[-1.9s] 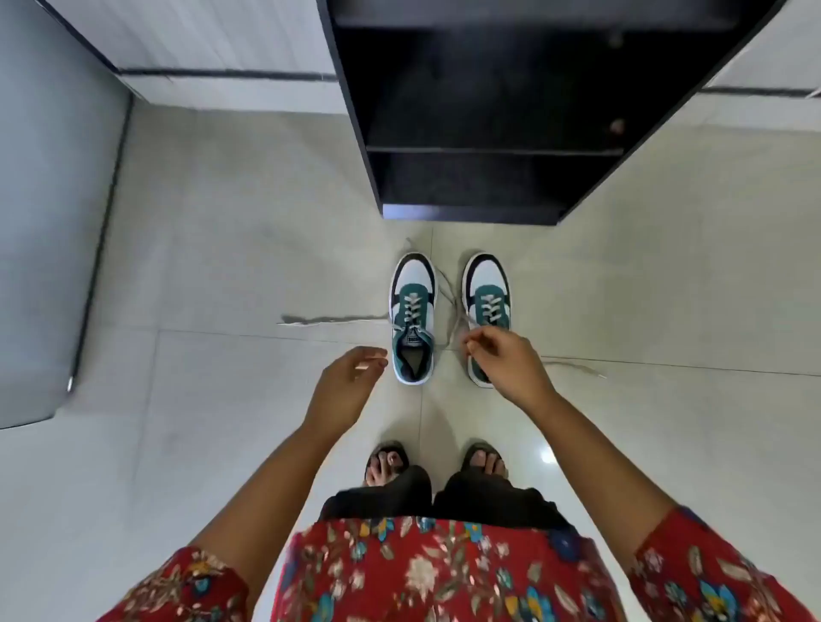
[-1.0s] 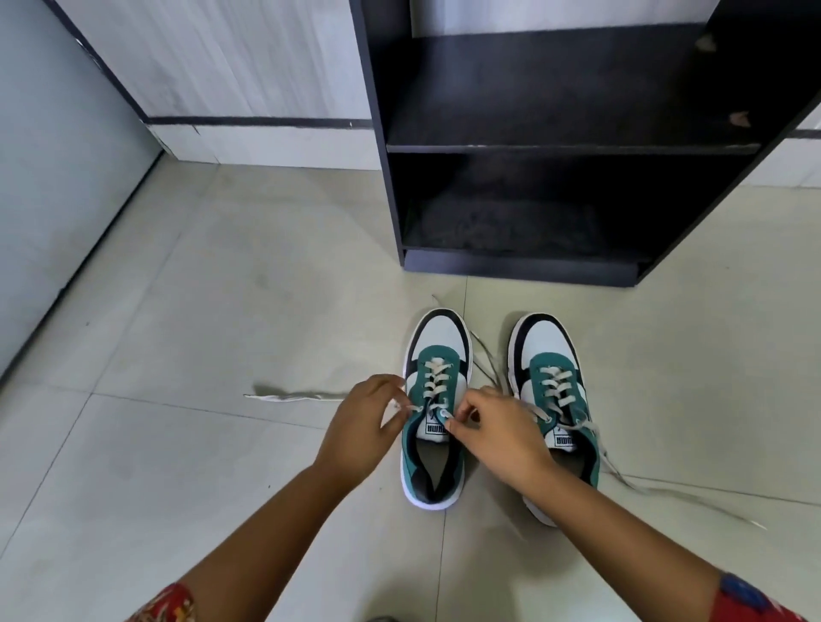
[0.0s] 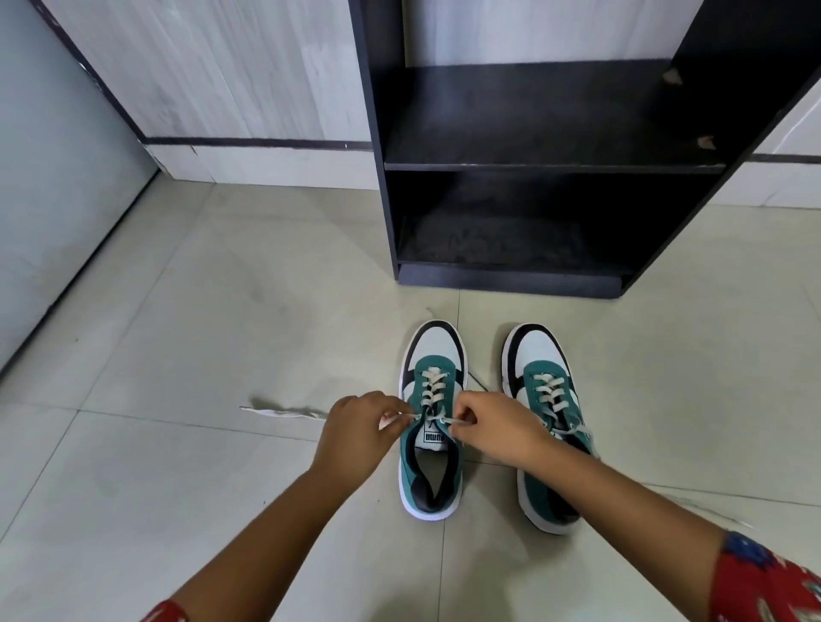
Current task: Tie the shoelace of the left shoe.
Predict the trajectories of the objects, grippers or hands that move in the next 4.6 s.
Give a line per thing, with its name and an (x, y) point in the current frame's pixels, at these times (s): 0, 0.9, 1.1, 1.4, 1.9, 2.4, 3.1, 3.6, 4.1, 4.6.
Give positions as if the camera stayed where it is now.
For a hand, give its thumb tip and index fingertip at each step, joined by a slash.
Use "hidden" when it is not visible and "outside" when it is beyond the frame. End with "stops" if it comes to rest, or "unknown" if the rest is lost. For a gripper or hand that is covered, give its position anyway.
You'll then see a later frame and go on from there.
beige shoelace of left-foot sneaker: (432, 413) (433, 418) (435, 414) (433, 416) (434, 413) (422, 388) (432, 393) (435, 386) (433, 409) (434, 420)
left hand: (411, 413)/(414, 410) (384, 420)/(381, 428) (381, 430)/(377, 412) (399, 406)/(425, 413) (392, 408)/(405, 411) (407, 364)/(430, 371) (418, 387)/(420, 418) (366, 354)/(351, 385) (397, 412)/(408, 397) (383, 417)/(387, 410)
right hand: (450, 423)/(456, 425) (477, 416)/(482, 441) (473, 411)/(474, 390) (465, 426)/(455, 421) (473, 411)/(465, 415) (407, 393)/(408, 419) (427, 412)/(427, 365) (524, 343)/(517, 364) (455, 421)/(471, 418) (500, 436)/(505, 441)

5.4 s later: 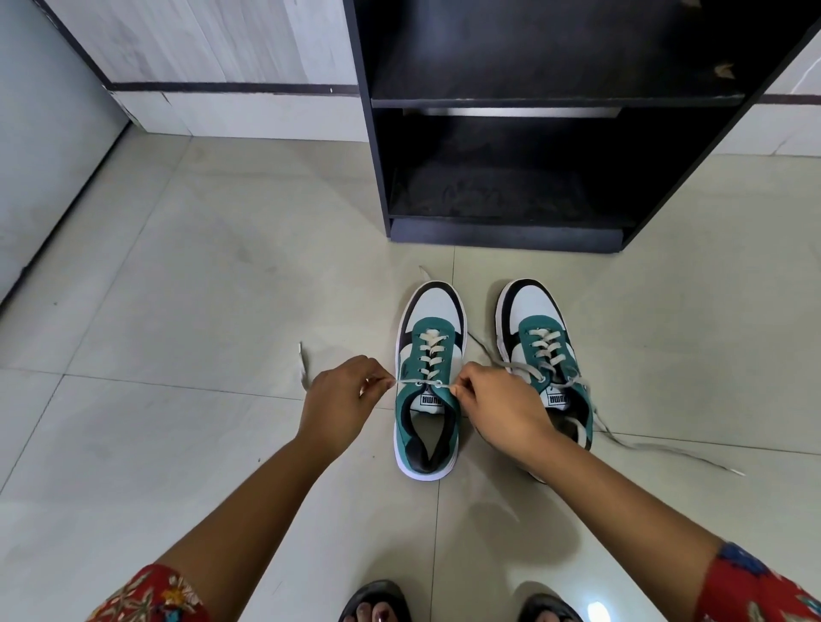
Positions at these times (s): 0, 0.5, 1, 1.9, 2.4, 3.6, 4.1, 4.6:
beige shoelace of left-foot sneaker: (427, 380) (427, 381) (429, 382) (437, 355) (431, 354) (433, 359) (429, 375) (426, 383)
left hand: (389, 377)/(386, 384) (378, 349)/(385, 376) (384, 360)/(397, 362) (418, 350)/(425, 337) (417, 349)/(418, 354) (417, 349)/(405, 355) (378, 353)/(384, 358) (372, 354)/(372, 360)
right hand: (453, 378)/(456, 382) (451, 392)/(457, 402) (469, 346)/(468, 366) (440, 357)/(450, 349) (438, 347)/(435, 355) (436, 365)/(436, 369) (481, 376)/(479, 381) (467, 372)/(477, 383)

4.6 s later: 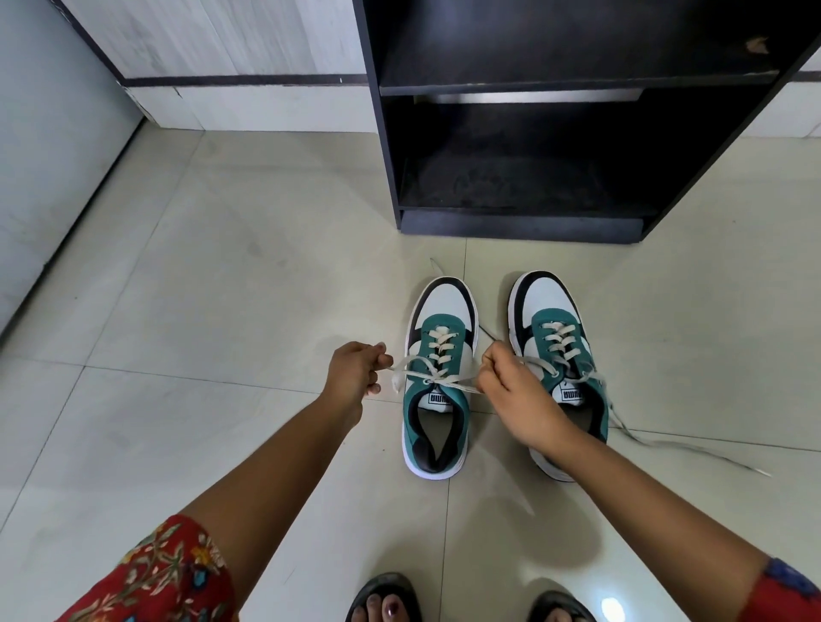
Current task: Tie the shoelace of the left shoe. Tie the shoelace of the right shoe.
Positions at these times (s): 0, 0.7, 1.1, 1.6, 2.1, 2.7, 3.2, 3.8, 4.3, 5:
beige shoelace of left-foot sneaker: (436, 377) (436, 378) (477, 349) stops
beige shoelace of right-foot sneaker: (563, 362) (563, 362) (563, 362) (572, 370) (572, 365) (567, 369) (573, 365) (572, 359) (570, 367) (605, 327)
left hand: (382, 347)/(382, 354) (400, 357)/(398, 356) (441, 337)/(444, 307) (542, 366)/(543, 355) (562, 353)/(536, 362) (506, 344)/(485, 357) (524, 352)/(523, 369) (548, 355)/(559, 359) (531, 357)/(540, 362) (590, 300)/(579, 314)
right hand: (479, 366)/(489, 377) (452, 391)/(451, 373) (532, 381)/(529, 356) (596, 390)/(599, 389) (585, 373)/(606, 400) (622, 382)/(633, 408) (634, 376)/(630, 403) (594, 364)/(593, 362) (603, 372)/(596, 369) (607, 341)/(616, 316)

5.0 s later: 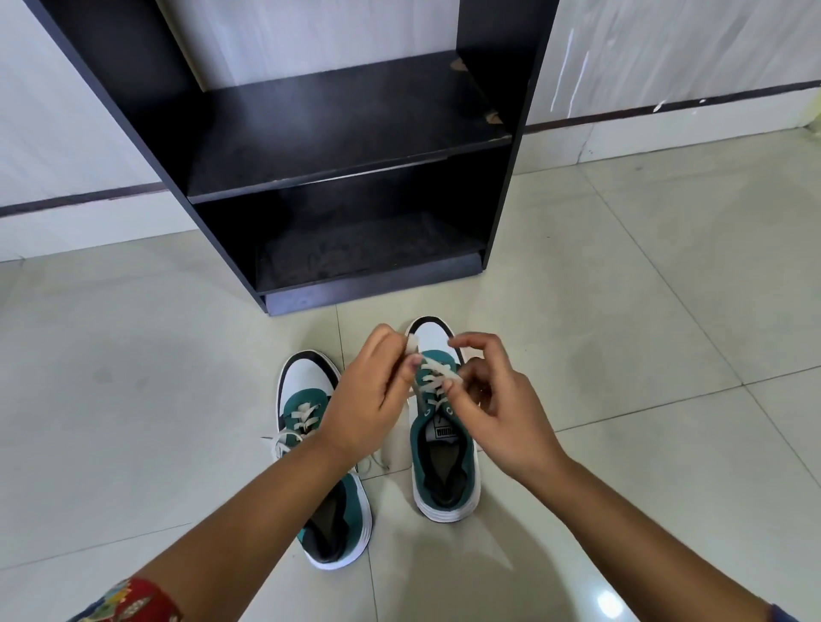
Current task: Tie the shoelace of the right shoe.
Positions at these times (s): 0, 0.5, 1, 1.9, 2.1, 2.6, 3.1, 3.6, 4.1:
beige shoelace of right-foot sneaker: (434, 371) (429, 382) (443, 380) (439, 402) (437, 402) (437, 413) stops
left hand: (418, 349)/(415, 363) (432, 350)/(419, 393) (417, 368)/(405, 389) (411, 406)/(410, 406) (412, 409)/(418, 401) (390, 410)/(387, 421) (405, 409)/(400, 415) (404, 407)/(406, 421) (395, 378)/(404, 401)
right hand: (444, 381)/(442, 357) (427, 386)/(427, 376) (504, 353)/(525, 384) (470, 404)/(470, 416) (456, 414)/(462, 412) (479, 417)/(483, 440) (474, 425)/(479, 448) (462, 417)/(477, 438) (470, 388)/(454, 407)

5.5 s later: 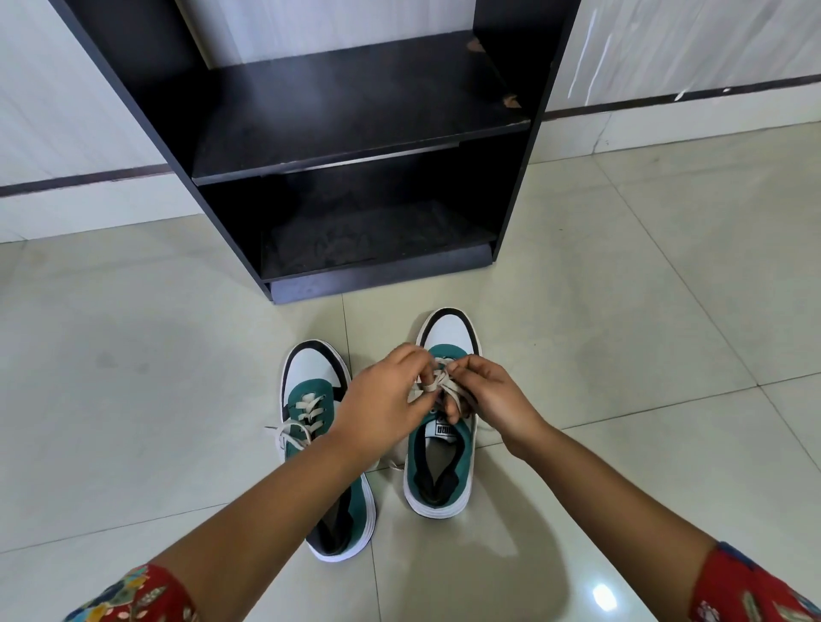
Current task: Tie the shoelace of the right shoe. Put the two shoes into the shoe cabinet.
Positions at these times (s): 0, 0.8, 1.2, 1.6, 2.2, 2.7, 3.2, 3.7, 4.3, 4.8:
teal and white sneaker (left foot): (321, 448) (321, 448) (321, 448) (321, 448) (321, 448) (321, 448) (321, 448) (325, 444) (318, 416) (117, 120)
teal and white sneaker (right foot): (443, 414) (443, 414) (443, 414) (443, 414) (443, 414) (443, 414) (443, 414) (442, 415) (414, 378) outside
beige shoelace of left-foot sneaker: (299, 427) (299, 427) (299, 427) (299, 427) (299, 427) (299, 427) (299, 427) (299, 427) (303, 397) hidden
beige shoelace of right-foot sneaker: (441, 381) (436, 396) (440, 399) (439, 401) (441, 413) (443, 415) (438, 414) (438, 414) (407, 359) outside
left hand: (431, 388)/(427, 384) (427, 397)/(408, 390) (431, 385)/(424, 388) (396, 371)/(405, 381) (405, 387)/(397, 385) (417, 406)/(406, 407) (331, 483)/(318, 451) (361, 551)/(349, 508) (326, 496)/(310, 492) unknown
right hand: (448, 364)/(443, 378) (443, 408)/(445, 400) (452, 417)/(459, 414) (495, 387)/(494, 391) (491, 398)/(497, 404) (490, 419)/(489, 418) (479, 435)/(507, 395) (424, 511)/(441, 461) (428, 459)/(451, 442) unknown

